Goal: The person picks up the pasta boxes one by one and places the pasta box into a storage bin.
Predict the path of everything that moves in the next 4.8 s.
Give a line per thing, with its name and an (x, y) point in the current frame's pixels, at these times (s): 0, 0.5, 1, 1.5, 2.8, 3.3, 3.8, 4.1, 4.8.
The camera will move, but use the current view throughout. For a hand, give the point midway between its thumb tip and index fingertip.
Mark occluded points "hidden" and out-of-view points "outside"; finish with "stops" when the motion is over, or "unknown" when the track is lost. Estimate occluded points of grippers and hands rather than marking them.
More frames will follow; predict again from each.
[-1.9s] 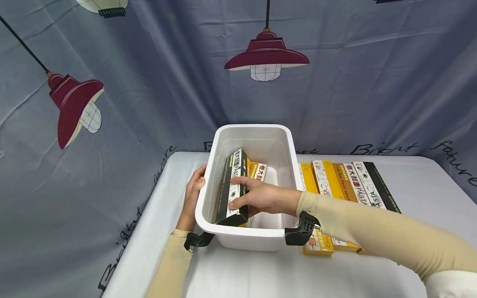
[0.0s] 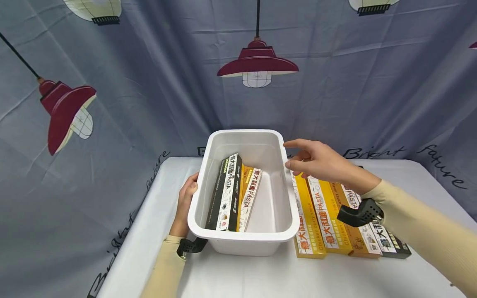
black pasta box: (388, 233) (388, 233) (388, 233) (388, 233) (371, 202) (383, 214) (386, 217) (385, 216) (375, 191)
right hand: (289, 157) (333, 175) (393, 202) (395, 228) (382, 222) (390, 222) (395, 222) (396, 222) (390, 196)

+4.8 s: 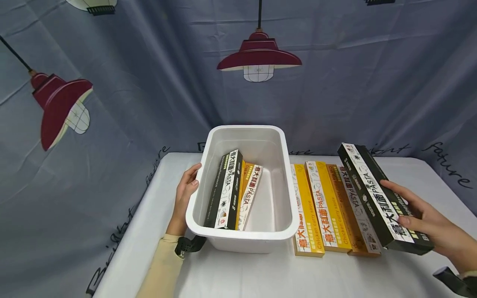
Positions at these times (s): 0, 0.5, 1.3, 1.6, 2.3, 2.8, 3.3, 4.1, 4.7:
black pasta box: (379, 193) (349, 165) (283, 156) (261, 162) (232, 183) (226, 185) stops
right hand: (393, 197) (365, 167) (289, 155) (263, 162) (231, 182) (228, 185) (234, 184) (324, 152) (362, 186)

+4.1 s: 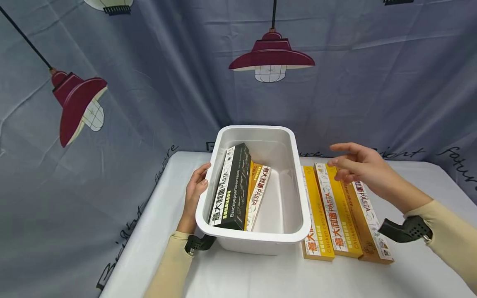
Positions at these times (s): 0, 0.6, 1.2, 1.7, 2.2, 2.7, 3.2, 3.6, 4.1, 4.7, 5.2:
orange-brown pasta box: (362, 210) (362, 210) (362, 210) (361, 210) (357, 207) (364, 215) (363, 214) (363, 213) (363, 192) (330, 157) (283, 172)
right hand: (335, 154) (374, 190) (376, 210) (370, 214) (363, 214) (366, 218) (367, 215) (369, 213) (371, 192) (338, 156) (285, 166)

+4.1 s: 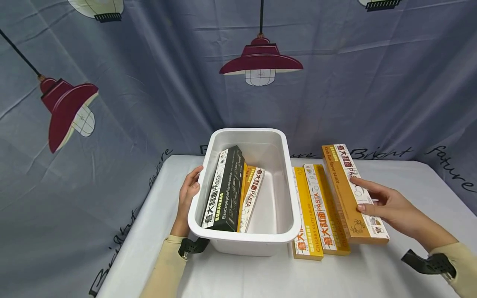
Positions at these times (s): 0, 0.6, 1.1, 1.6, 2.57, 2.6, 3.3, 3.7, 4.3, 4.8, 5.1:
orange-brown pasta box: (352, 190) (318, 157) (273, 172) (251, 182) (254, 192) (249, 191) stops
right hand: (360, 191) (326, 156) (275, 167) (253, 178) (256, 194) (257, 196) (277, 156) (340, 161) (351, 189) (348, 200) (338, 208)

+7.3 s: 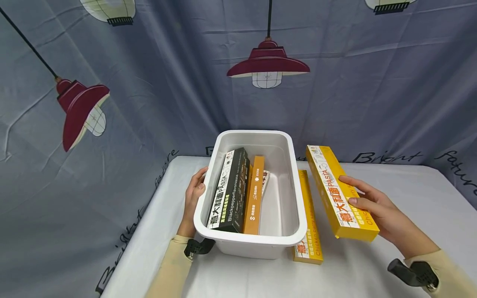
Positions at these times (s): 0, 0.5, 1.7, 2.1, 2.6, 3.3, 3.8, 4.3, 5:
yellow pasta box: (338, 190) (315, 166) (256, 188) (256, 190) (256, 190) (252, 195) stops
right hand: (351, 189) (323, 164) (257, 193) (257, 197) (256, 194) (336, 164) (346, 189) (332, 197) (304, 221)

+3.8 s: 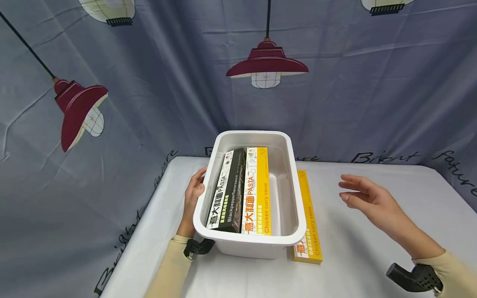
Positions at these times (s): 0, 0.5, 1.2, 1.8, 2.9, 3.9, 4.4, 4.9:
yellow pasta box: (309, 214) (309, 214) (306, 211) (303, 212) (314, 204) (294, 169) (266, 179) hidden
right hand: (346, 188) (331, 196) (304, 221) (295, 221) (320, 197) (292, 162) (267, 172) unknown

